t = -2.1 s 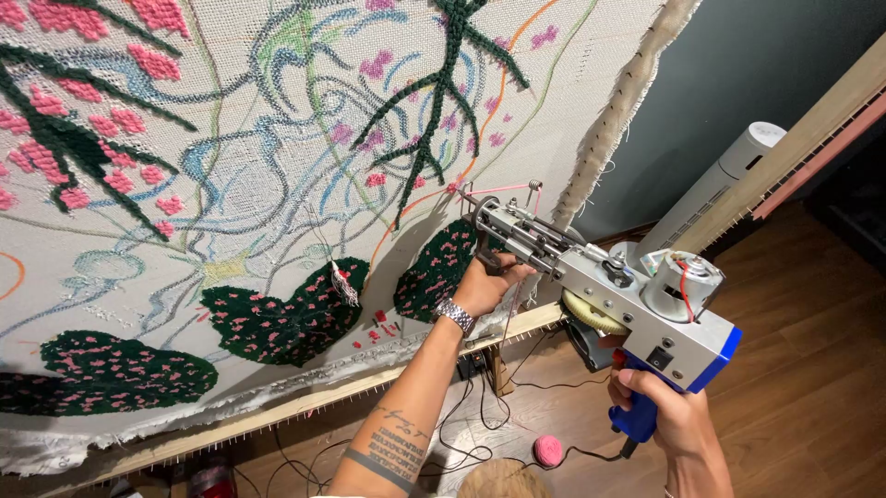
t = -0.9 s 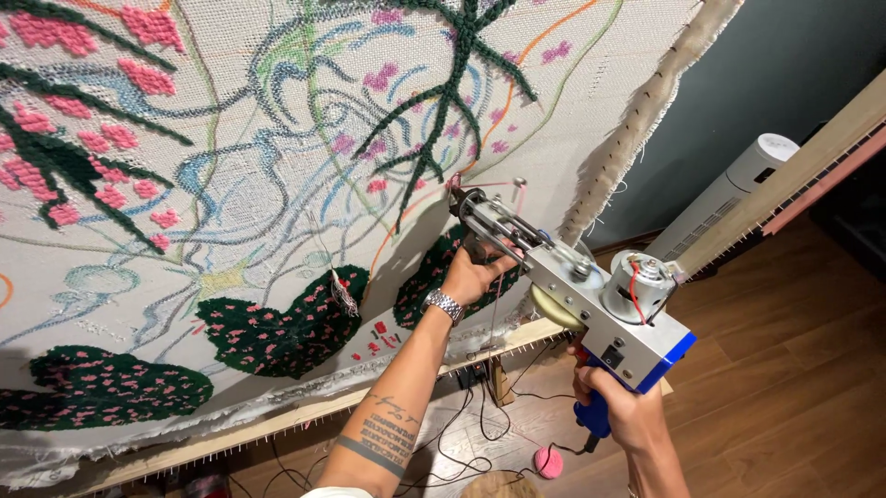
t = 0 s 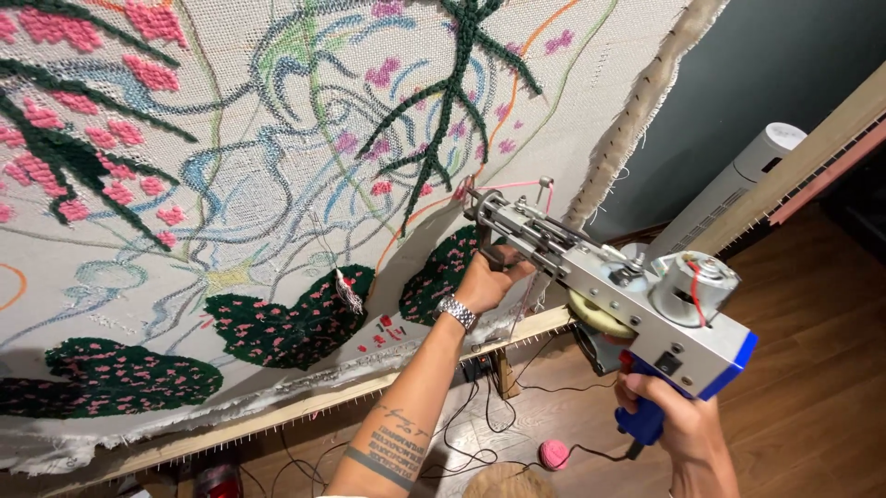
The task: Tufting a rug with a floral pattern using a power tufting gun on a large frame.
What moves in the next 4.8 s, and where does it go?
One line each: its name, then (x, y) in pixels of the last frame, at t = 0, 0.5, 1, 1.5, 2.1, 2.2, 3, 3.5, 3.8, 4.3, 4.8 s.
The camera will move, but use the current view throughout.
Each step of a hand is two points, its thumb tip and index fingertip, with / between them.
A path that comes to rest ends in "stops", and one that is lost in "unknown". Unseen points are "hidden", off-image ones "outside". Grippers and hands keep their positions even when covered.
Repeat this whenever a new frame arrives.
silver and blue tufting gun: (619, 295) (631, 304) (622, 293) (595, 283) (596, 285) (598, 284) (649, 306) (641, 305) (638, 304) (623, 297) (618, 294)
left hand: (530, 268)/(513, 271) (542, 279)/(533, 276) (537, 276)/(534, 274) (524, 260)/(516, 260) (526, 257)/(527, 241) (522, 256)/(514, 256) (542, 275)/(543, 271) (528, 281)/(540, 270) (537, 279)/(541, 271) (537, 276)/(531, 276) (538, 273)/(528, 277)
right hand: (635, 378)/(631, 349) (652, 388)/(646, 354) (647, 380)/(637, 349) (609, 367)/(596, 337) (610, 364)/(599, 340) (611, 366)/(598, 340) (668, 395)/(653, 353) (666, 392)/(654, 362) (663, 390)/(646, 356) (649, 383)/(636, 351) (642, 381)/(629, 351)

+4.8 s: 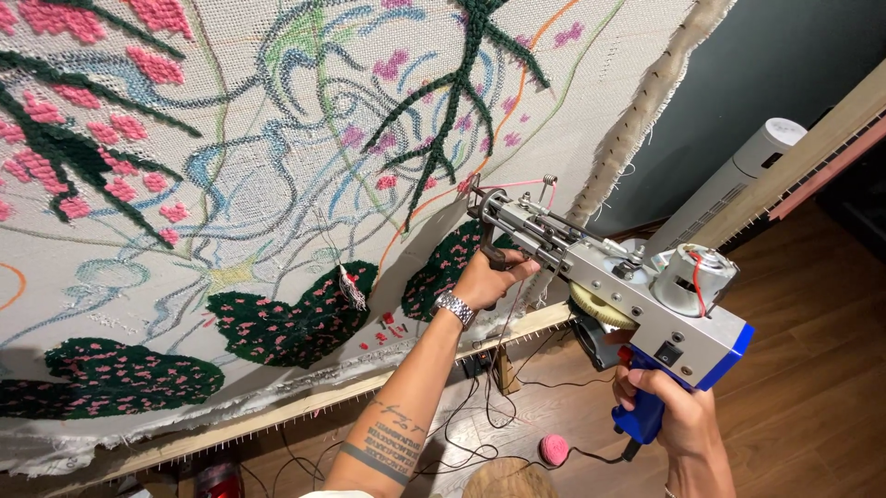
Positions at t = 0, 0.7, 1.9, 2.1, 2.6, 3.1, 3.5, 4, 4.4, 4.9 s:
silver and blue tufting gun: (617, 289) (582, 278) (605, 286) (623, 296) (636, 292) (633, 291) (631, 293) (624, 292) (620, 288) (590, 279)
left hand: (537, 268)/(527, 272) (508, 253)/(503, 243) (520, 257)/(527, 243) (523, 264)/(516, 258) (541, 264)/(535, 264) (540, 269)/(538, 267) (542, 269)/(537, 265) (542, 270)/(534, 269) (541, 268)/(534, 268) (521, 250)/(521, 246)
right hand: (640, 375)/(628, 345) (595, 361)/(580, 337) (620, 371)/(605, 341) (644, 384)/(633, 363) (660, 381)/(651, 348) (657, 381)/(643, 356) (657, 380)/(646, 357) (647, 376)/(640, 341) (643, 372)/(630, 341) (599, 361)/(589, 341)

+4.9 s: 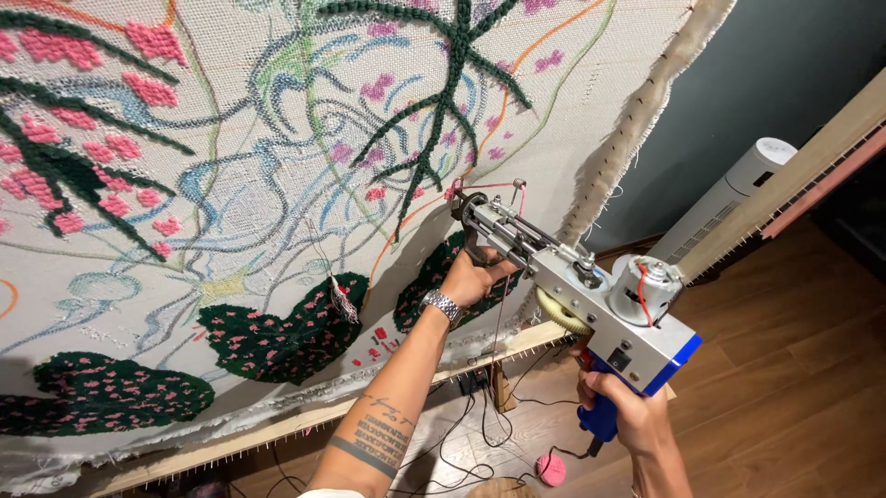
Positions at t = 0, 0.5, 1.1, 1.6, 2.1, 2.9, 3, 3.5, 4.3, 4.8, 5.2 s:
silver and blue tufting gun: (581, 295) (585, 295) (605, 303) (645, 300) (673, 304) (661, 315) (667, 323) (661, 316) (659, 319) (626, 309) (620, 309)
left hand: (514, 266)/(514, 262) (513, 264)/(512, 253) (509, 281)/(518, 272) (539, 273)/(543, 269) (454, 196)/(467, 197) (466, 209)/(478, 209) (466, 210)/(478, 208) (481, 242)/(485, 249) (508, 308)/(520, 273) (506, 292)/(512, 286) (517, 284)/(515, 280)
right hand: (590, 377)/(581, 357) (598, 379)/(585, 355) (626, 387)/(617, 366) (668, 394)/(653, 345) (693, 404)/(681, 367) (677, 418)/(669, 362) (683, 427)/(674, 374) (679, 416)/(671, 370) (695, 419)/(673, 370) (640, 385)/(629, 371) (639, 386)/(623, 365)

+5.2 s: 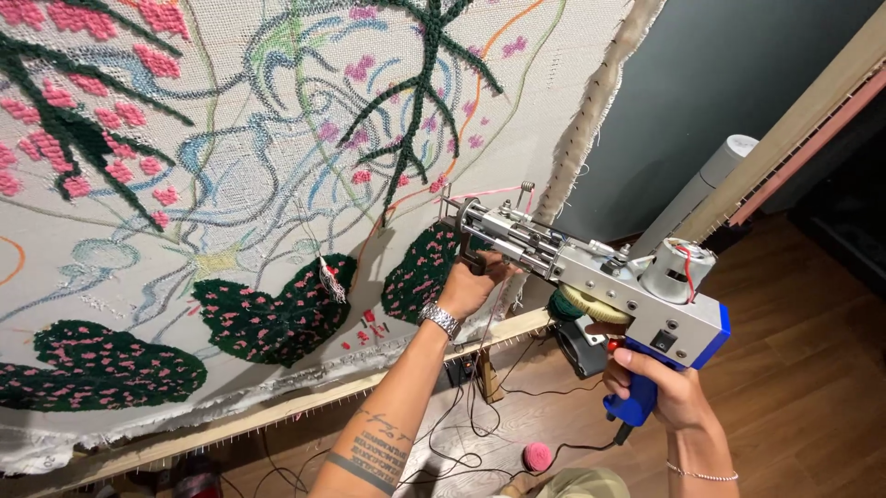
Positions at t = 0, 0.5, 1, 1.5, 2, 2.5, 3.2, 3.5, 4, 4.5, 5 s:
silver and blue tufting gun: (605, 285) (603, 277) (601, 276) (592, 274) (561, 274) (567, 274) (594, 277) (612, 281) (637, 282) (624, 289) (602, 290)
left hand: (508, 267)/(506, 265) (524, 265)/(520, 270) (523, 263)/(521, 266) (520, 260)/(510, 265) (496, 250)/(489, 248) (503, 248)/(505, 238) (512, 258)/(496, 260) (523, 260)/(524, 261) (442, 194)/(453, 191) (470, 239)/(470, 250) (508, 280)/(512, 269)
right hand: (622, 352)/(607, 335) (617, 346)/(604, 327) (616, 343)/(605, 323) (605, 341)/(593, 318) (566, 342)/(561, 325) (575, 342)/(566, 328) (606, 353)/(596, 326) (631, 360)/(621, 332) (656, 367)/(644, 338) (645, 372)/(633, 346) (630, 370)/(617, 345)

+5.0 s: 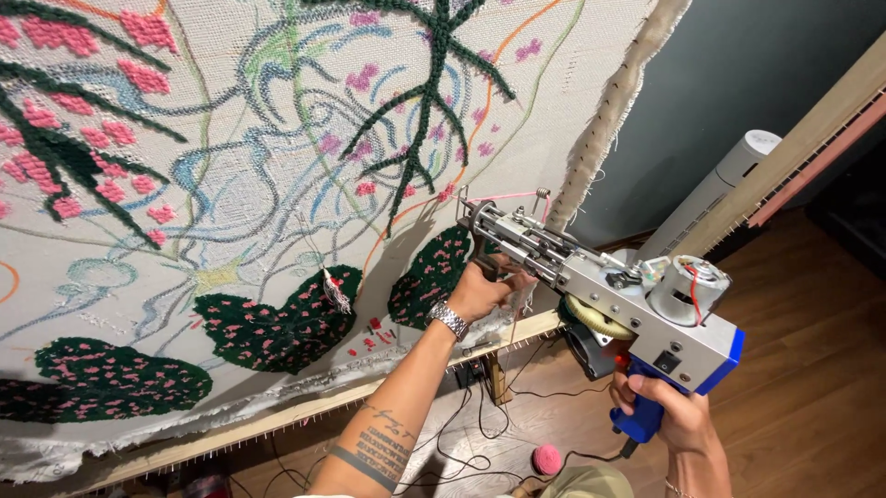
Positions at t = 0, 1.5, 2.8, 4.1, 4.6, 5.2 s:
silver and blue tufting gun: (611, 297) (615, 293) (589, 280) (575, 272) (578, 272) (625, 287)
left hand: (514, 285)/(517, 274) (530, 278)/(519, 273) (514, 260)/(508, 255) (499, 247)/(495, 247) (506, 248)/(503, 247) (527, 265)/(527, 266)
right hand: (640, 381)/(626, 355) (645, 379)/(629, 341) (608, 365)/(590, 333) (592, 354)/(572, 329) (597, 356)/(579, 328) (651, 379)/(630, 342)

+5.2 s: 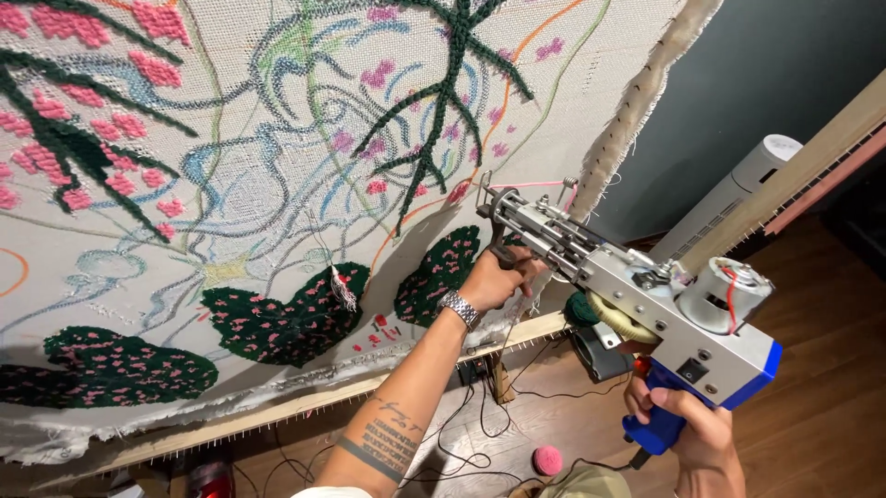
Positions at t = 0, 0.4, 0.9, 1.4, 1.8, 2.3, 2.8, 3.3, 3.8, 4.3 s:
silver and blue tufting gun: (638, 297) (663, 300) (662, 309) (648, 310) (657, 312) (646, 309) (640, 311) (626, 306) (619, 298) (611, 290)
left hand: (537, 270)/(537, 271) (513, 228)/(526, 233) (475, 218)/(486, 222) (459, 200)/(468, 195) (464, 208)/(468, 213) (462, 197)/(472, 195) (491, 267)/(495, 248) (537, 278)/(539, 287) (543, 281)/(538, 279) (538, 273)/(531, 270)
right hand: (662, 395)/(641, 355) (686, 400)/(667, 342) (687, 410)/(671, 353) (677, 410)/(661, 369) (685, 415)/(669, 363) (676, 408)/(661, 368) (672, 414)/(655, 362) (664, 406)/(647, 357) (653, 397)/(636, 345) (645, 385)/(624, 333)

